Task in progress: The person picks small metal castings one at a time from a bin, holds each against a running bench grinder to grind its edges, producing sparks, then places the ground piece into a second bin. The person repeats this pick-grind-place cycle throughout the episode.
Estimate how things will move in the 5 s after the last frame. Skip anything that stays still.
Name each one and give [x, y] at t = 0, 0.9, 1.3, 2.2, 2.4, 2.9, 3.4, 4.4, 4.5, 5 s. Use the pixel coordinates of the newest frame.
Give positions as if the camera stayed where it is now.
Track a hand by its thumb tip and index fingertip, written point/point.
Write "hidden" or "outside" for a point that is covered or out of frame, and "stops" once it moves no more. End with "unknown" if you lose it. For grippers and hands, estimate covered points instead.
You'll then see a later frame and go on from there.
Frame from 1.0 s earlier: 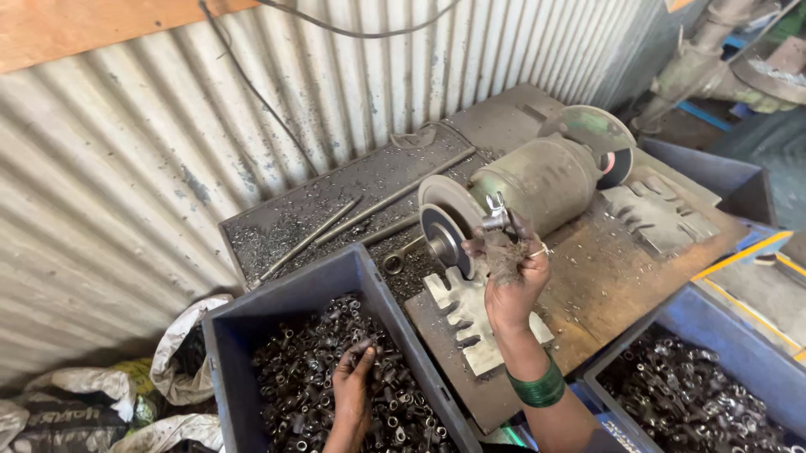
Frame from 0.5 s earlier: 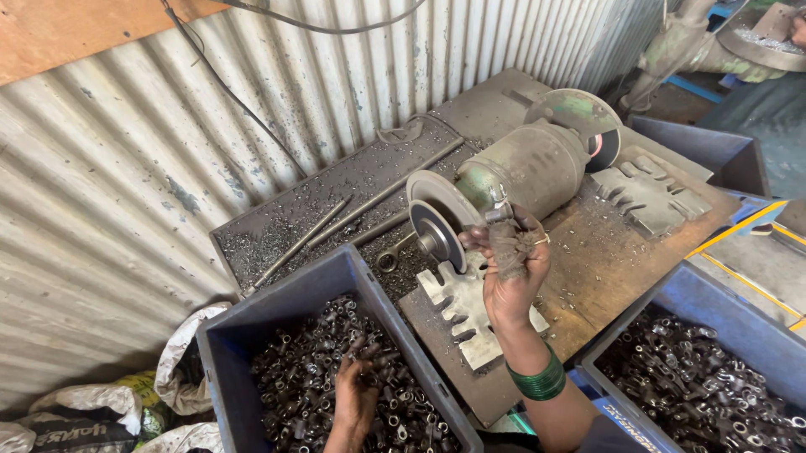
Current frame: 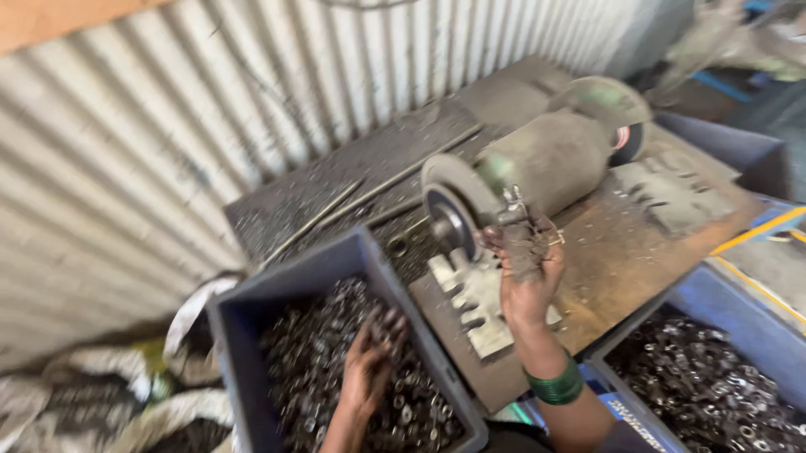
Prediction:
small metal casting with ring end: [514, 210] [420, 340] [524, 278] [564, 249] stops
small metal casting with ring end: hidden [391, 339] [394, 342] [427, 341] [493, 278] [494, 278] [503, 267] [510, 275] [506, 273] [506, 268]
left hand: [387, 348]/[380, 308] [402, 342]/[394, 343] [400, 348]/[395, 357] [433, 359]/[417, 343] [428, 356]/[419, 337] [419, 361]/[414, 348] [413, 361]/[410, 353] [402, 355]/[399, 346] [403, 357]/[401, 348] [404, 361]/[404, 350]
right hand: [519, 240]/[528, 213] [439, 352]/[421, 346] [522, 283]/[520, 265] [432, 332]/[429, 321] [478, 288]/[490, 269] [496, 289]/[507, 276] [496, 274]/[508, 264] [501, 285]/[509, 271] [506, 288]/[508, 273] [499, 272]/[506, 260]

